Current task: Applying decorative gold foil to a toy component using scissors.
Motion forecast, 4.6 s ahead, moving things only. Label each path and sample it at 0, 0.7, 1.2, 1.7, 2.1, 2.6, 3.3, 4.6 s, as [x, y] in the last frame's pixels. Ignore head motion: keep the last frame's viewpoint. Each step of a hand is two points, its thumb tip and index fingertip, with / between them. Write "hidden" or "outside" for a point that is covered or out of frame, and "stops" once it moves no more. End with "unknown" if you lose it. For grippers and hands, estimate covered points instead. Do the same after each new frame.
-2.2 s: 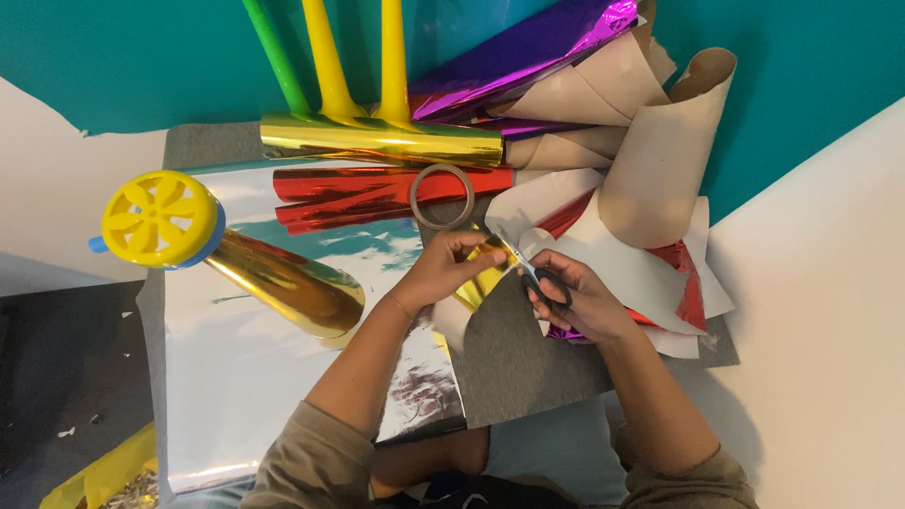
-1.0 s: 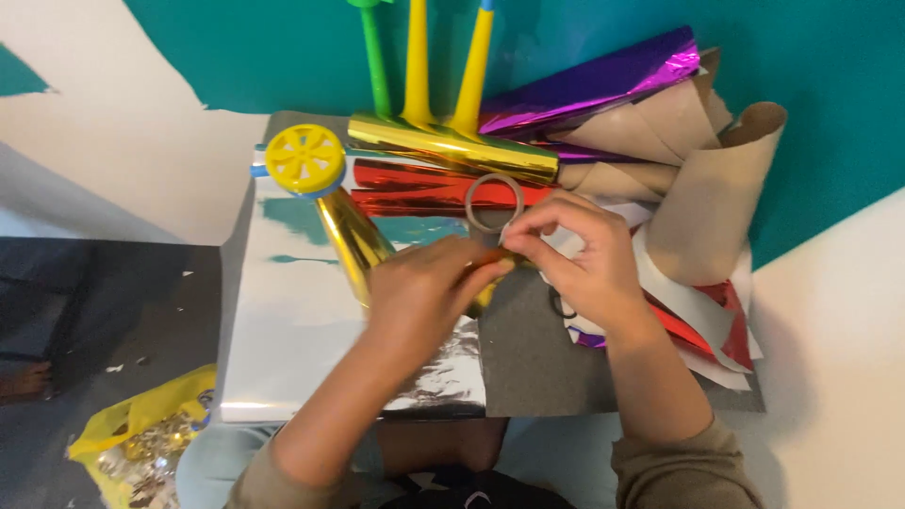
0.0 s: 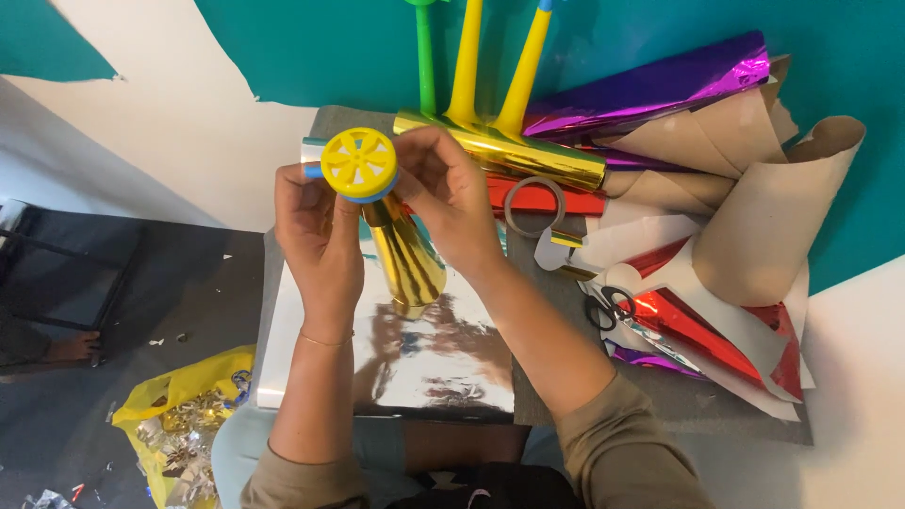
small gold foil piece: [371, 209] [364, 213] [375, 211] [529, 240] [554, 272] [549, 283] [555, 272] [554, 277]
left hand: [350, 179]/[334, 163] [341, 187]/[347, 183] [371, 230]/[316, 186] [517, 287]/[513, 265] [537, 255]/[545, 271] [550, 285]/[555, 290] [552, 280]/[537, 282] [543, 267]/[543, 271]
right hand: [387, 171]/[391, 157] [371, 203]/[367, 175] [370, 211]/[386, 164] [532, 242]/[543, 229] [551, 278]/[554, 270] [545, 288]/[561, 266] [559, 272]/[567, 265] [566, 265]/[564, 266]

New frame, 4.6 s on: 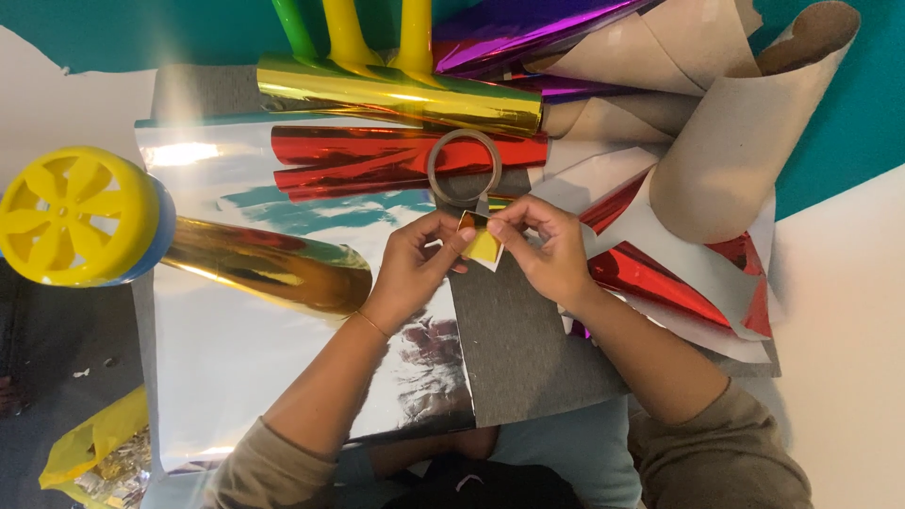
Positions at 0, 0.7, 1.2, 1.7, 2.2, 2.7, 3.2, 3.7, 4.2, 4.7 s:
black-handled scissors: hidden hidden hidden [556, 262] [575, 196] [509, 201] [494, 215] [520, 236] stops
small gold foil piece: [481, 242] [499, 224] [460, 232] [456, 220] [446, 210] [474, 226] [445, 227] [433, 217] [435, 218] [442, 219]
left hand: [467, 232]/[469, 235] [441, 212]/[460, 239] [458, 230]/[449, 187] [453, 220]/[445, 180] [448, 218]/[446, 210] [458, 226]/[463, 223] [445, 214]/[440, 206] [426, 199]/[431, 199] [425, 199]/[433, 197] [436, 205]/[440, 200]
right hand: [492, 225]/[491, 227] [506, 217]/[500, 213] [507, 221]/[493, 216] [572, 281]/[572, 252] [568, 218]/[564, 171] [491, 218]/[498, 187] [480, 233]/[486, 198] [538, 232]/[501, 238] [534, 232]/[501, 238] [527, 230]/[495, 241]

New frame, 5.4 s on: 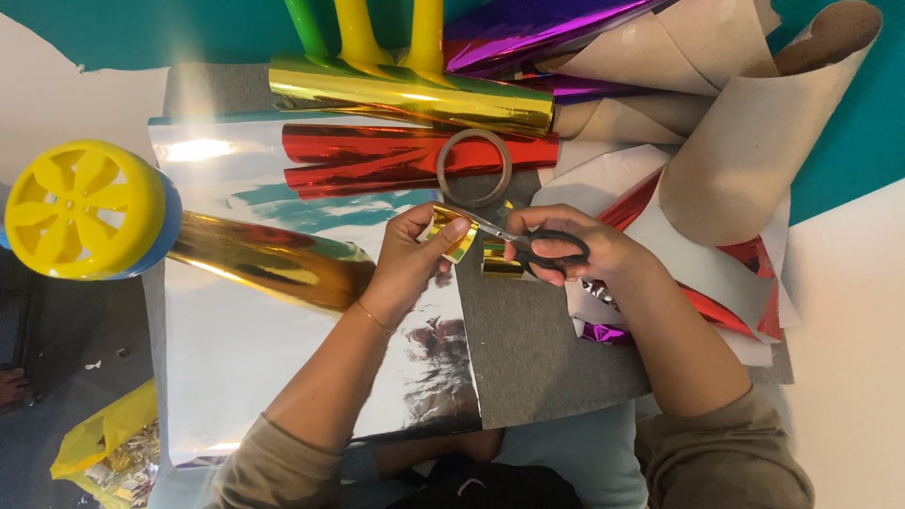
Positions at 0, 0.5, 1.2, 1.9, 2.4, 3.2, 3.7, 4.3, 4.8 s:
black-handled scissors: [520, 242] [524, 248] [520, 238] [500, 243] stops
small gold foil piece: [452, 235] [457, 241] [451, 217] [431, 203] [432, 202] [437, 202] [429, 199] [431, 200] [439, 203]
left hand: [463, 224]/[463, 223] [472, 231]/[466, 235] [461, 220]/[462, 216] [442, 199]/[442, 201] [441, 200]/[440, 204] [444, 202]/[443, 205] [436, 193]/[434, 199] [440, 199]/[439, 203] [445, 203]/[445, 205]
right hand: [536, 244]/[506, 246] [534, 259]/[513, 256] [520, 253]/[512, 242] [499, 264]/[498, 225] [501, 261]/[495, 228] stops

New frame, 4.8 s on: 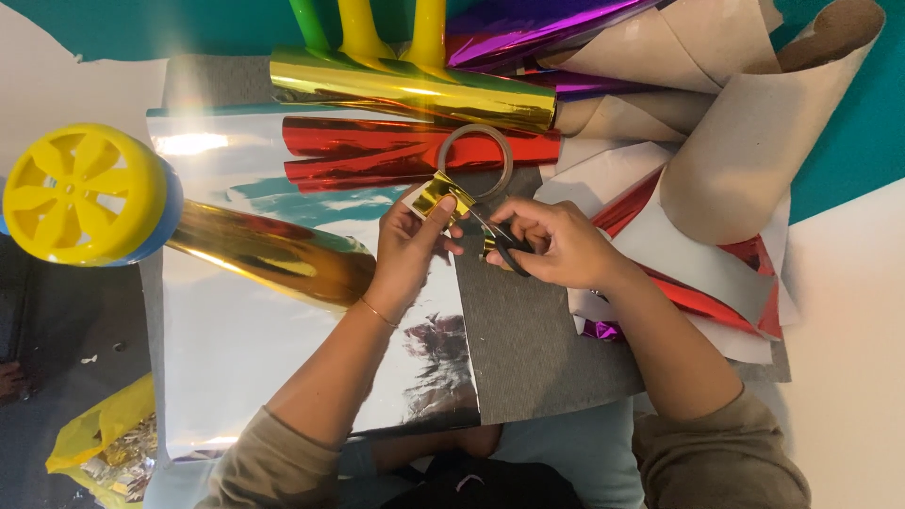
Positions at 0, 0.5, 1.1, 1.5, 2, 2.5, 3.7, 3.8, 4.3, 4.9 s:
black-handled scissors: [499, 238] [498, 239] [499, 236] [499, 235] [508, 237] [520, 236] [511, 226] [525, 221] [519, 210] [537, 198]
small gold foil piece: [441, 199] [435, 199] [439, 201] [440, 199] [432, 196] [433, 195] [429, 193] [432, 195] [478, 234] [464, 214]
left hand: [447, 199]/[447, 201] [443, 198]/[444, 201] [444, 199]/[446, 201] [446, 202]/[447, 202] [437, 192]/[440, 197] [437, 191]/[439, 195] [452, 204]/[436, 193] [459, 210]/[445, 195] [494, 254]/[496, 241] [469, 222]/[470, 215]
right hand: [497, 260]/[494, 228] [496, 260]/[495, 228] [505, 255]/[496, 225] [500, 259]/[496, 227] [502, 257]/[501, 237] [528, 254]/[516, 244] [506, 250]/[502, 224] [508, 240]/[509, 200] [499, 228]/[510, 186] [505, 217]/[512, 186]

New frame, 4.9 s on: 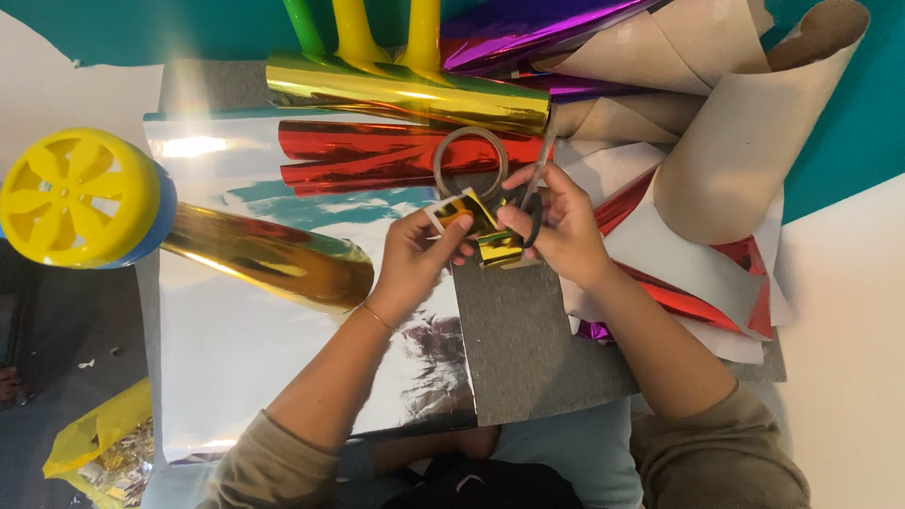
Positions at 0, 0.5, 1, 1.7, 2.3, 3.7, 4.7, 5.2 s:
black-handled scissors: [533, 198] [503, 239] stops
small gold foil piece: [461, 215] [426, 191] [440, 198] [441, 200] [445, 201] [448, 203] [434, 195] [437, 196]
left hand: [466, 222]/[467, 215] [429, 190]/[432, 198] [443, 200]/[445, 203] [445, 203]/[446, 208] [450, 204]/[453, 207] [453, 206]/[455, 213] [436, 192]/[441, 202] [440, 196]/[444, 204]
right hand: [501, 217]/[508, 187] [499, 265]/[501, 234] [497, 260]/[496, 230] stops

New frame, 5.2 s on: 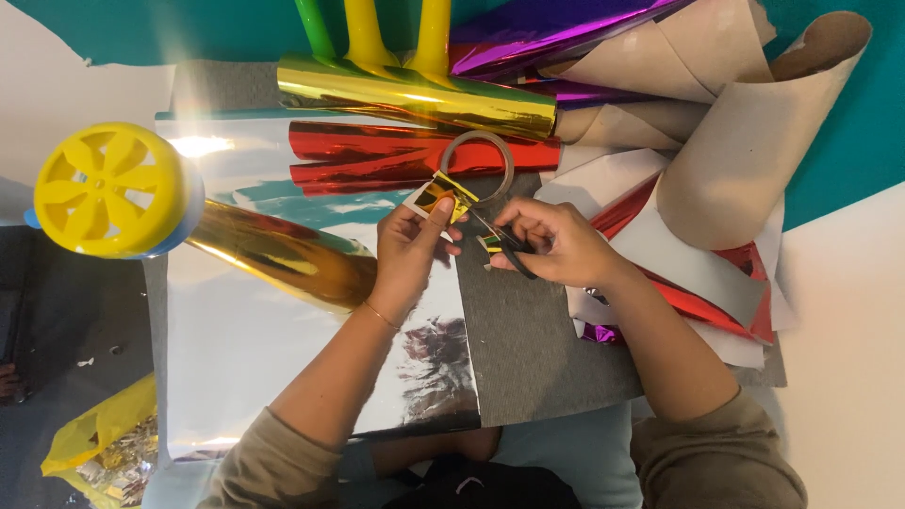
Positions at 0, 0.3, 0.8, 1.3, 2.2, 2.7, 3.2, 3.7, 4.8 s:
black-handled scissors: [502, 240] [508, 245] [530, 225] [527, 220] [527, 208] [543, 199] [556, 208] [543, 208] [551, 202]
small gold foil piece: [441, 199] [428, 195] [429, 243] [459, 226] [476, 224] [478, 227] [492, 234] [476, 215] [472, 221]
left hand: [444, 200]/[448, 208] [432, 194]/[440, 206] [422, 244]/[431, 263] [462, 228]/[468, 240] [470, 228]/[473, 218] [463, 226]/[478, 206] [463, 240]/[497, 217] [472, 230]/[471, 228] [470, 231]/[465, 235]
right hand: [497, 263]/[500, 230] [504, 268]/[503, 229] [517, 248]/[508, 213] [504, 246]/[509, 202] [504, 226]/[516, 188] [516, 212]/[527, 185] [517, 237]/[534, 202] [503, 224]/[524, 197] [517, 216]/[534, 189]

